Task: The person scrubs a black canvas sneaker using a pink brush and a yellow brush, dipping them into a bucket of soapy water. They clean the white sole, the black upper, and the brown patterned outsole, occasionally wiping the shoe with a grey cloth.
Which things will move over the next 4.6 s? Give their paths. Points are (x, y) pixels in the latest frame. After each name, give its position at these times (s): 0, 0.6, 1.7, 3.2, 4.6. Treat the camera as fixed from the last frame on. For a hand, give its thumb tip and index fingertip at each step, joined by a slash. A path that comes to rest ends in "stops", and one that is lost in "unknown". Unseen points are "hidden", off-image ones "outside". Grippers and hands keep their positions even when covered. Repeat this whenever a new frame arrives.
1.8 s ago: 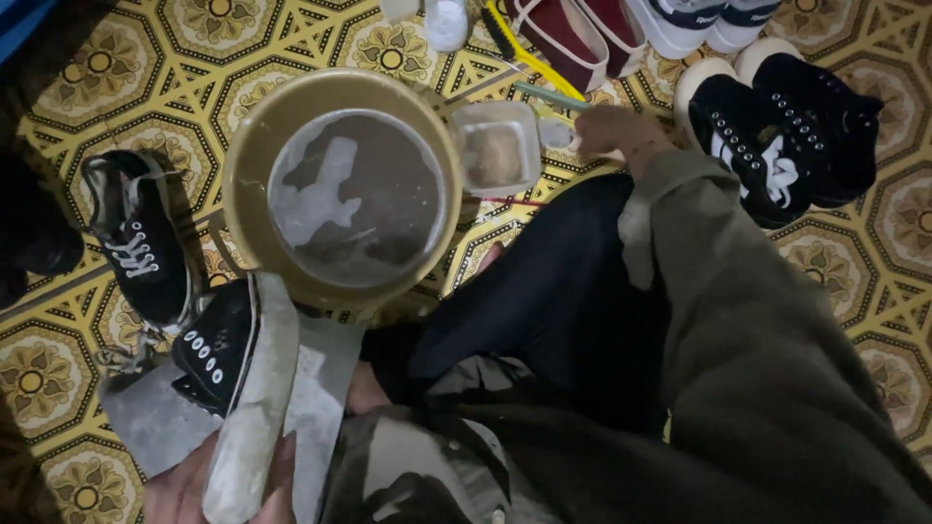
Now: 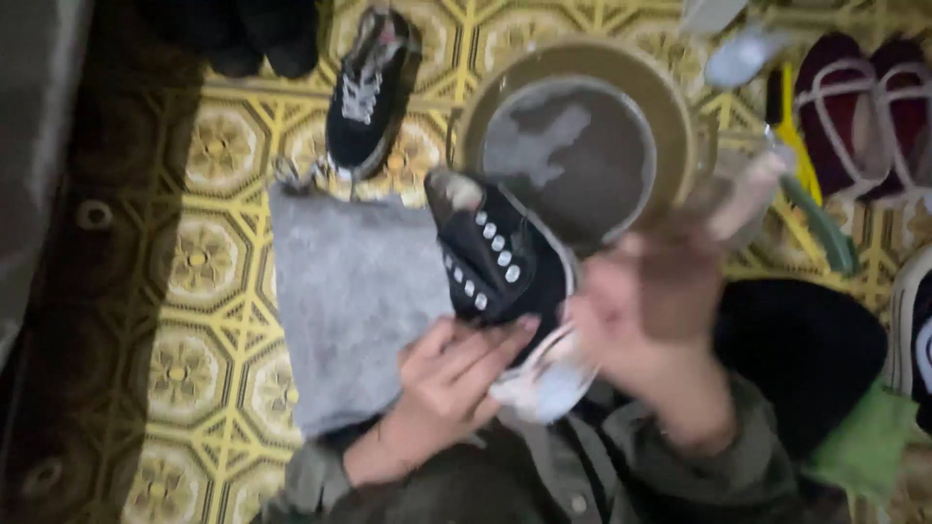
black canvas sneaker without laces: (507, 284) (498, 288) (512, 290) (487, 284) (496, 298)
pink long-handled brush: (663, 277) (683, 286) (706, 264) (594, 269) (692, 278)
left hand: (520, 367)/(524, 325) (505, 354)/(502, 319) (512, 359)/(509, 324) (479, 365)/(454, 329) (536, 355)/(536, 311)
right hand: (581, 282)/(604, 296) (604, 265)/(619, 282) (630, 234)/(719, 232) (554, 260)/(568, 273) (582, 295)/(594, 314)

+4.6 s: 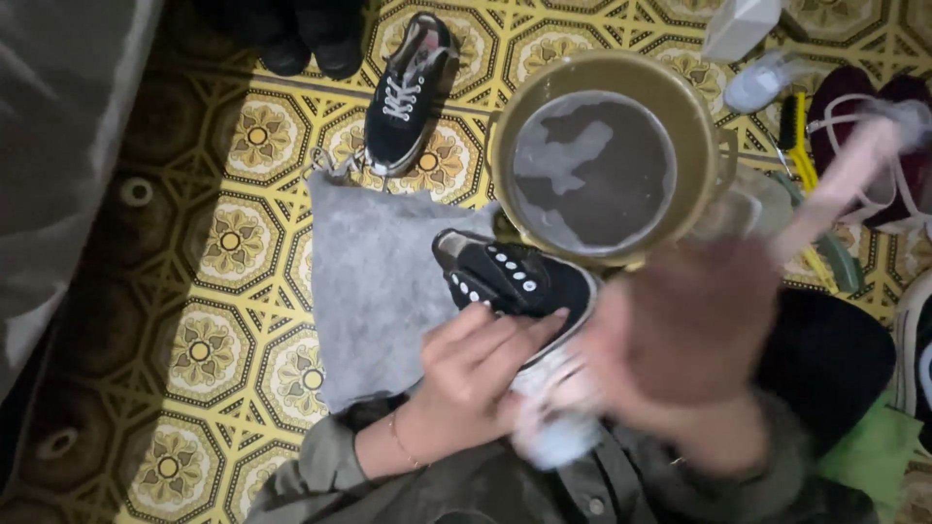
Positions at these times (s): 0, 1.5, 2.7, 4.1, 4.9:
black canvas sneaker without laces: (521, 298) (535, 302) (534, 304) (535, 281) (517, 283)
pink long-handled brush: (714, 291) (768, 235) (699, 316) (809, 217) (715, 231)
left hand: (558, 358)/(562, 313) (590, 377)/(591, 343) (577, 368)/(578, 326) (569, 328)/(558, 281) (561, 327)/(541, 285)
right hand: (607, 301)/(620, 319) (619, 283)/(641, 307) (646, 304)/(659, 325) (705, 214)/(700, 247) (618, 228)/(622, 265)

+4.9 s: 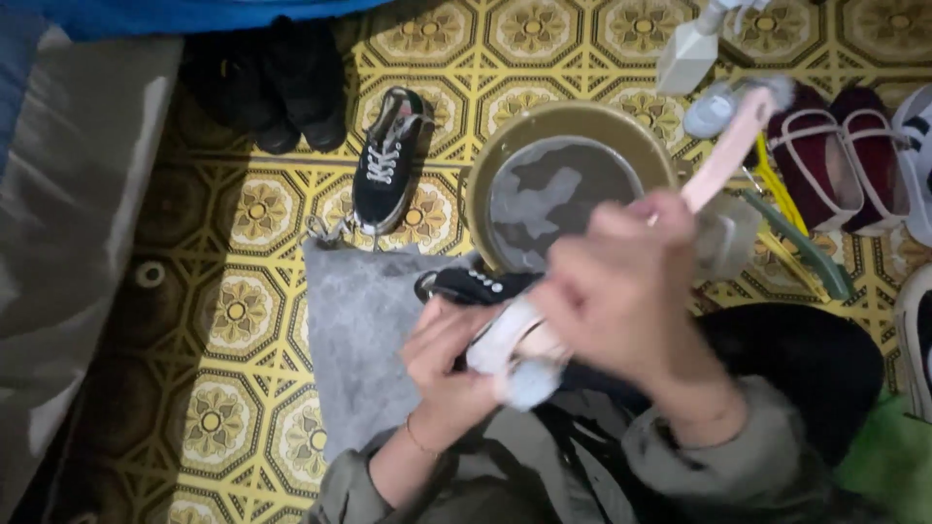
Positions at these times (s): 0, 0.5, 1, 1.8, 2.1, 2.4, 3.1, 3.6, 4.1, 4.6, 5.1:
black canvas sneaker without laces: (484, 309) (485, 315) (463, 330) (410, 357) (401, 355) (411, 352) (410, 357) (409, 355) (395, 344) (390, 359) (376, 346)
pink long-handled brush: (641, 245) (660, 212) (569, 283) (528, 289) (532, 277) (485, 324) (483, 331) (499, 304) (506, 289) (492, 296) (450, 312)
left hand: (529, 346)/(504, 308) (528, 349)/(507, 315) (497, 390)/(478, 350) (417, 422)/(392, 392) (405, 418)/(377, 398) (408, 414)/(389, 399) (410, 428)/(385, 397) (404, 407)/(375, 394) (382, 388)/(344, 381) (366, 408)/(339, 392) (361, 398)/(343, 381)
right hand: (558, 250)/(567, 282) (562, 232)/(574, 252) (523, 281)/(534, 306) (479, 307)/(488, 325) (474, 298)/(483, 314) (437, 340)/(446, 348) (428, 339)/(434, 354) (450, 308)/(471, 323) (462, 283)/(480, 303) (442, 300)/(465, 314) (400, 321)/(426, 338)

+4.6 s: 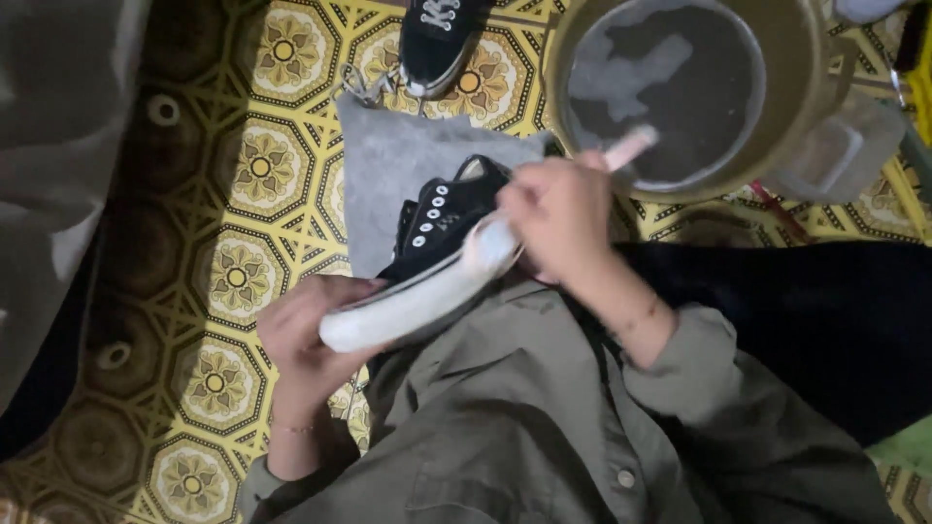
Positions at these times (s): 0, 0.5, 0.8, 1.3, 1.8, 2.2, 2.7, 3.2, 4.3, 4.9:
black canvas sneaker without laces: (434, 259) (420, 243) (412, 236) (413, 244) (416, 251) (425, 261) (437, 260) (440, 254) (651, 137) (497, 242)
pink long-handled brush: (561, 196) (512, 211) (595, 160) (551, 176) (551, 184) (560, 196) (582, 191) (613, 164) (764, 189) (674, 218)
left hand: (405, 311)/(375, 291) (401, 300)/(380, 279) (359, 295)/(322, 259) (370, 304)/(325, 270) (373, 311)/(337, 283) (365, 314)/(350, 298) (381, 316)/(370, 291) (387, 319)/(368, 282) (471, 364)/(456, 210) (479, 231)/(477, 226)
right hand: (499, 195)/(524, 216) (450, 216)/(479, 240) (530, 164)/(543, 176) (506, 171)/(521, 187) (499, 177)/(515, 198) (505, 195)/(523, 211) (535, 190)/(534, 210) (569, 157)/(570, 181) (645, 235)/(687, 132) (557, 285)/(581, 187)

